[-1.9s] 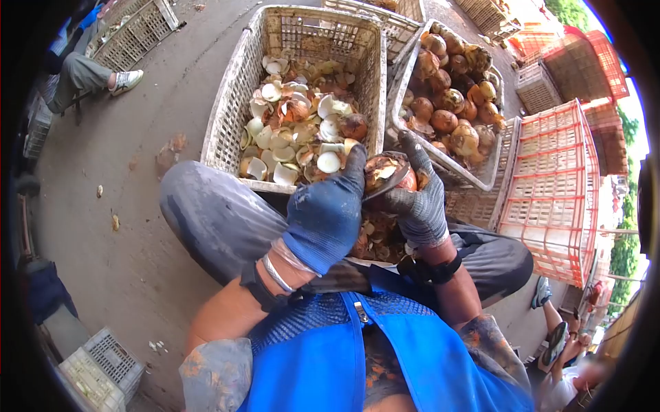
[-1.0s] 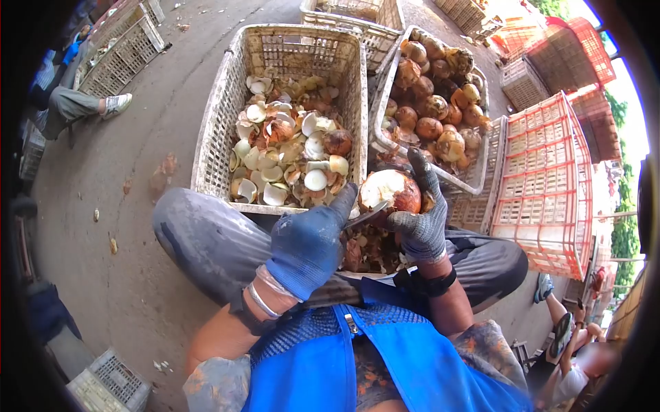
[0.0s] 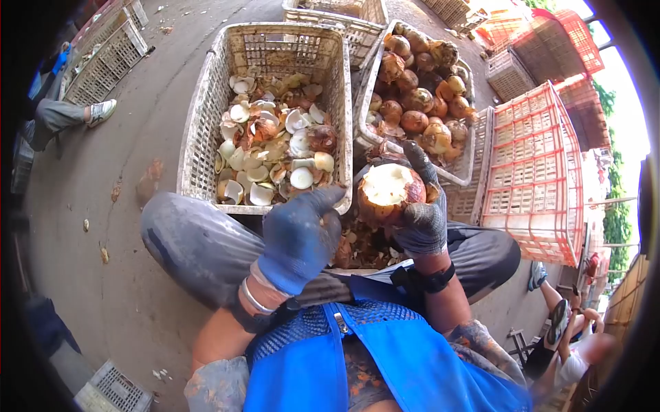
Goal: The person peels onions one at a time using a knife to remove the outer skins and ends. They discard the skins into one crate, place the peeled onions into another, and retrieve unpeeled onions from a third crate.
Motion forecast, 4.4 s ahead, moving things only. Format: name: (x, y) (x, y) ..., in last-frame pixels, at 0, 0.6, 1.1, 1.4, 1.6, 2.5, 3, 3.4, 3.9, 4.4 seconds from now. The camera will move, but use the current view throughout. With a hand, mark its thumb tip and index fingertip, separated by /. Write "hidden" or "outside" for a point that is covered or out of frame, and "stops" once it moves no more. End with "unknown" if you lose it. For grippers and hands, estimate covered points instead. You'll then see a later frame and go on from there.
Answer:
small curved knife: (346, 206) (350, 216) (325, 188) (332, 186) (349, 194) (351, 181) (283, 159) (275, 144) (352, 196) (323, 172)
reddish-brown onion: (391, 193) (378, 198) (385, 202) (375, 201) (380, 203) (380, 184) (371, 191) (367, 203) (369, 204) (366, 216)
left hand: (331, 208)/(339, 189) (319, 222)/(337, 188) (324, 220)/(331, 188) (336, 218)/(347, 170) (326, 218)/(342, 185) (325, 192)/(335, 149) (300, 179)/(290, 161) (327, 173)/(328, 167) (355, 201)/(351, 161) (336, 186)/(332, 157)
right hand: (408, 213)/(404, 147) (371, 221)/(390, 156) (393, 230)/(396, 154) (401, 219)/(379, 165) (399, 194)/(381, 176) (410, 180)/(372, 170) (395, 185)/(366, 167) (384, 195)/(351, 178) (392, 185)/(364, 179) (390, 204)/(350, 181)

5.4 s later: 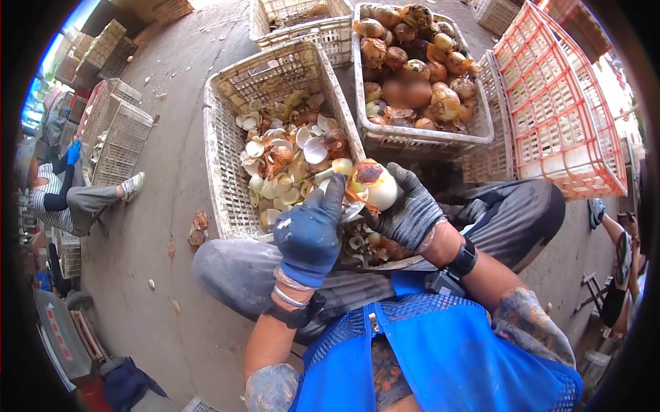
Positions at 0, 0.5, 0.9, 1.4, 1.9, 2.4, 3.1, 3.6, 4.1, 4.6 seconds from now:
small curved knife: (349, 212) (339, 201) (356, 212) (327, 201) (303, 191) (310, 181) (348, 141) (378, 198) (372, 207) (378, 217)
reddish-brown onion: (373, 186) (375, 184) (379, 188) (372, 195) (403, 162) hidden hidden hidden hidden hidden
large golden onion: (444, 104) (444, 104) (444, 104) (444, 104) (444, 104) (444, 104) (415, 104) (413, 167) (403, 191) (404, 205)
left hand: (328, 210)/(337, 175) (345, 211)/(341, 193) (340, 216)/(342, 179) (339, 212)/(342, 188) (306, 211)/(299, 197) (319, 202)/(311, 176) (376, 167)/(358, 137) (363, 214)/(361, 179) (367, 210)/(367, 172) (358, 210)/(371, 174)
right hand: (397, 163)/(366, 166) (388, 177)/(380, 162) (397, 173)/(374, 168) (379, 203)/(379, 172) (431, 152)/(387, 149) (486, 80)/(478, 76) (425, 106)/(413, 83) (436, 160)/(404, 145) (435, 168)/(395, 164) (422, 166)/(384, 178)

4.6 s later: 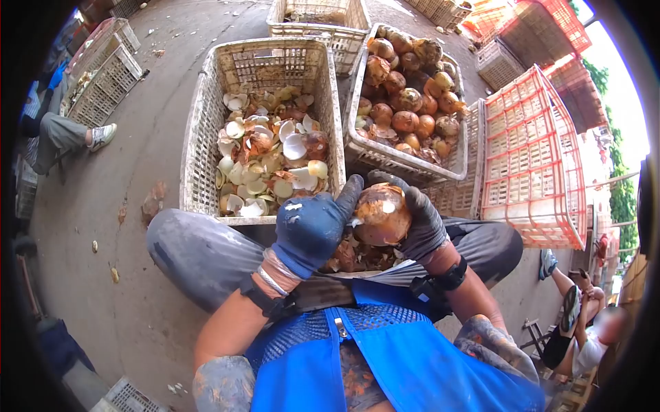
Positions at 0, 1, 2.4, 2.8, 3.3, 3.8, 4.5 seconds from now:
small curved knife: (353, 221) (328, 219) (318, 195) (327, 217) (338, 214) (343, 217) (317, 198)
large golden onion: (382, 214) (372, 212) (360, 199) (370, 203) (372, 200) (375, 214) (365, 213)
left hand: (332, 212)/(356, 178) (310, 225)/(319, 204) (331, 226)/(336, 205) (322, 216)/(335, 188) (321, 221)/(334, 192) (325, 213)/(342, 185) (331, 222)/(330, 200)
right hand: (407, 182)/(366, 186) (396, 195)/(367, 169) (388, 198)/(369, 151) (400, 190)/(367, 178) (407, 189)/(374, 173) (400, 181)/(366, 186) (390, 199)/(361, 179)

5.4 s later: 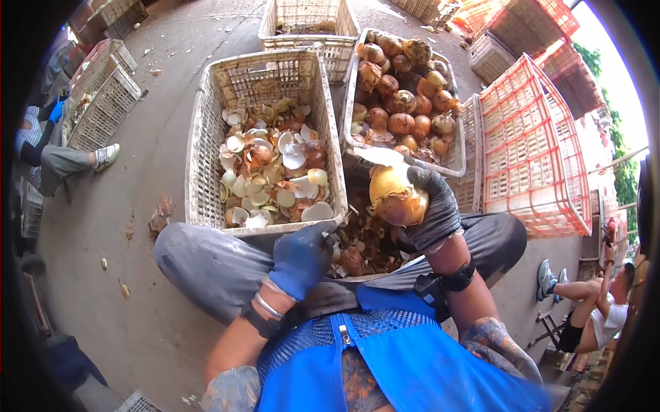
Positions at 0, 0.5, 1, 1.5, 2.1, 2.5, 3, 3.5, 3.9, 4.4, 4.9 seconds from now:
small curved knife: (338, 224) (329, 221) (332, 205) (312, 214) (310, 200) (314, 208) (302, 198) (318, 214) (311, 200) (314, 209) (318, 220)
large golden onion: (398, 195) (366, 212) (354, 204) (350, 210) (351, 208) (341, 216) (347, 215) (351, 217) (342, 205) (343, 210) (339, 217)
left hand: (339, 235)/(340, 219) (317, 201)/(318, 178) (306, 219)/(317, 182) (306, 230)/(311, 207) (284, 211)/(292, 195) (293, 219)/(306, 197) (291, 202)/(298, 173) (287, 217)/(302, 199) (303, 211)/(310, 197) (273, 188)/(279, 176) (291, 215)/(310, 183)
right hand: (415, 171)/(393, 158) (366, 208)/(360, 189) (373, 181)/(346, 181) (355, 203)/(346, 179) (358, 192)/(334, 165) (347, 206)/(318, 168) (353, 215)/(341, 172) (364, 210)/(333, 170) (363, 195)/(333, 155) (355, 219)/(339, 180) (356, 214)/(328, 184)

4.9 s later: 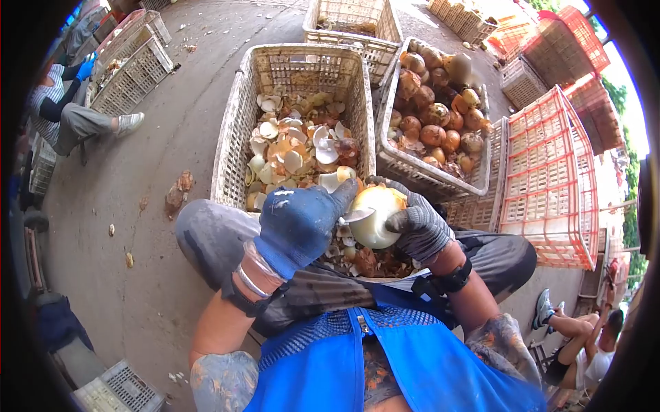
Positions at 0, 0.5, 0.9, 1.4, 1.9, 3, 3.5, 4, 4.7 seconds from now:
small curved knife: (355, 216) (323, 178) (356, 213) (354, 204) (363, 211) (321, 169) (348, 163) (320, 159) (367, 235)
large golden onion: (376, 216) (371, 213) (380, 217) (378, 212) (390, 212) (379, 209) (378, 213) (405, 197) (428, 202)
left hand: (328, 208)/(352, 180) (318, 198)/(329, 177) (327, 206)/(349, 181) (339, 207)/(354, 176) (331, 206)/(346, 180) (318, 190)/(316, 177) (371, 194)/(360, 182) (333, 167)/(316, 149) (370, 274)/(377, 246)
right hand: (395, 216)/(367, 184) (371, 230)/(375, 168) (394, 216)/(369, 175) (377, 218)/(389, 166) (391, 216)/(395, 163) (376, 218)/(396, 149) (375, 232)/(380, 160) (393, 221)/(427, 139) (444, 199)/(435, 171)

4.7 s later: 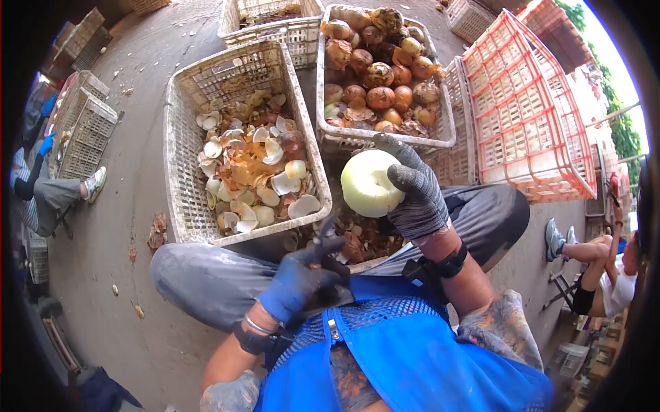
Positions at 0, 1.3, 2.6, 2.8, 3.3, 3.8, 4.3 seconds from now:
small curved knife: (325, 232) (341, 212) (326, 258) (326, 258) hidden hidden hidden
large golden onion: (372, 183) (350, 195) (343, 236) (356, 210) (593, 101) hidden hidden
left hand: (338, 272)/(340, 240) (333, 231)/(334, 212) (321, 285)/(318, 271) (314, 290)/(321, 278) (245, 186)/(240, 171) (242, 169)/(239, 153) (253, 163)/(247, 143)
right hand: (386, 177)/(376, 143) (364, 174)/(344, 153) (365, 238)/(326, 199) (376, 202)/(342, 178) (600, 102)/(617, 93) (364, 45)/(374, 31) (327, 44)/(338, 28)

